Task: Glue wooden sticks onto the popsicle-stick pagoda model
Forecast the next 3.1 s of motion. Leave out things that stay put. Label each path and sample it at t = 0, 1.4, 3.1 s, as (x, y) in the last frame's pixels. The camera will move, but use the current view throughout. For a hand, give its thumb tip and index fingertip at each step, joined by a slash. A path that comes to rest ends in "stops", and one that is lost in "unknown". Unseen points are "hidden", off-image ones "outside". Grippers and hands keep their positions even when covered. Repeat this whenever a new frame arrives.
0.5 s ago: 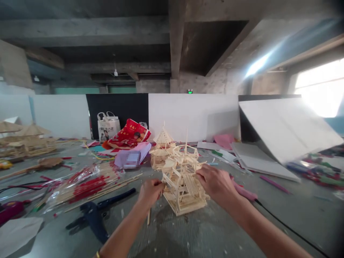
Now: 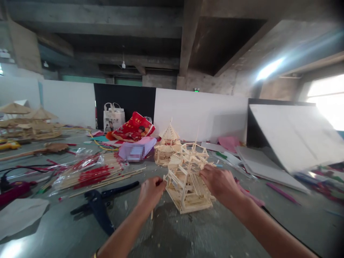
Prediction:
pink hot glue gun: (247, 194) (247, 194) (258, 196)
right hand: (205, 175)/(205, 181) outside (254, 197)/(258, 201)

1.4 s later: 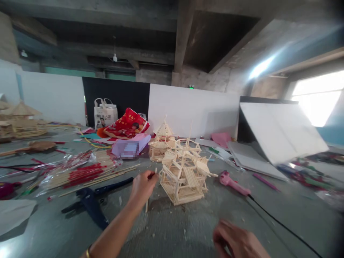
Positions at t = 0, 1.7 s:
pink hot glue gun: (232, 183) (245, 186)
left hand: (158, 173)/(158, 178) (156, 181)/(156, 183)
right hand: (223, 240)/(218, 247) (241, 187)/(245, 190)

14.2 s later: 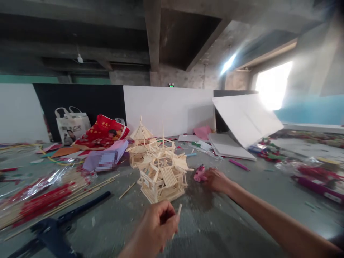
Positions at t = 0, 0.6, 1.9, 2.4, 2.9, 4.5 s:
pink hot glue gun: (205, 176) (251, 197) hidden (249, 205) (245, 206) hidden
short wooden stick: (178, 214) (198, 204) (199, 212) (197, 210) (196, 214) (197, 218)
left hand: (180, 215)/(176, 225) (199, 210)/(199, 212) (195, 218)/(199, 220) (194, 214)/(196, 219) (195, 218)/(195, 224) (190, 223)/(198, 227)
right hand: (200, 180)/(202, 179) (251, 205)/(243, 211) unknown

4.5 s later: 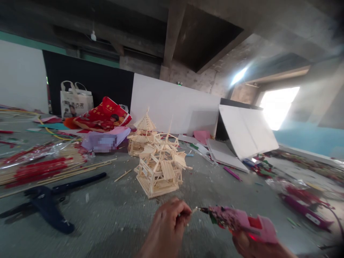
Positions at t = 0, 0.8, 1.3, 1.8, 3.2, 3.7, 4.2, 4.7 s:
short wooden stick: (192, 212) (174, 211) (179, 202) (178, 187) hidden hidden hidden hidden
left hand: (184, 215)/(191, 221) (179, 207)/(176, 212) (183, 198)/(178, 206) (177, 184)/(175, 190) (167, 160)/(170, 160) (166, 162)/(169, 165) (165, 163)/(171, 163) (166, 162)/(170, 162)

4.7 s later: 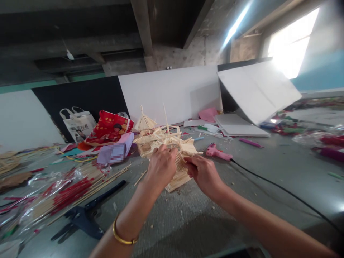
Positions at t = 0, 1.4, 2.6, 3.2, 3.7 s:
right hand: (188, 163)/(182, 163) (195, 171)/(183, 165) (194, 169)/(188, 162) (197, 173)/(184, 166) (197, 174)/(184, 167)

